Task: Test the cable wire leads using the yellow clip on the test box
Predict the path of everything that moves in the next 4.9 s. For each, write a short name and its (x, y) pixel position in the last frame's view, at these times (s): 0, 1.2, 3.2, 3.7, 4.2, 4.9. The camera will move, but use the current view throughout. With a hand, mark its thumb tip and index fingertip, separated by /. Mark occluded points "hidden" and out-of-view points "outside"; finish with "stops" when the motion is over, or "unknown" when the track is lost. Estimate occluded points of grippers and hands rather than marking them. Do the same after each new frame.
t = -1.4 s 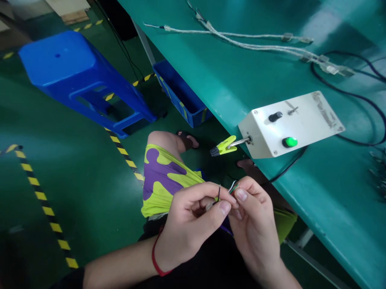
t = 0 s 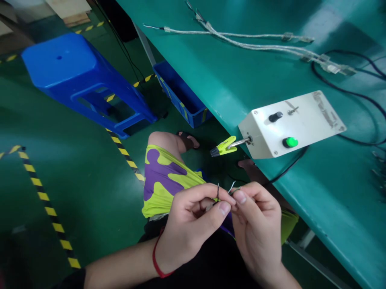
cable with coloured wire leads: (217, 201) (191, 184) hidden hidden hidden (194, 152)
left hand: (226, 206)/(232, 206) (198, 186)/(202, 179) unknown
right hand: (235, 193)/(238, 200) (207, 184)/(208, 180) unknown

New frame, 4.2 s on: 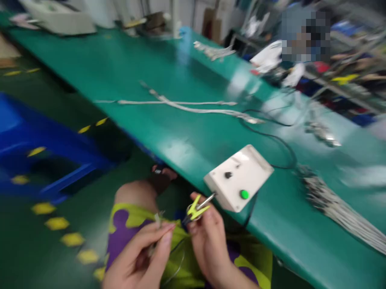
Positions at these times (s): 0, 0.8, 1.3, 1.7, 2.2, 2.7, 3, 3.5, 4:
cable with coloured wire leads: hidden (162, 231) (164, 230) (165, 232) (163, 234) (158, 243) (153, 250) (175, 263) (198, 285)
right hand: (206, 209)/(193, 202) (203, 205)/(195, 198) (204, 206)/(197, 196) (204, 205)/(196, 194) unknown

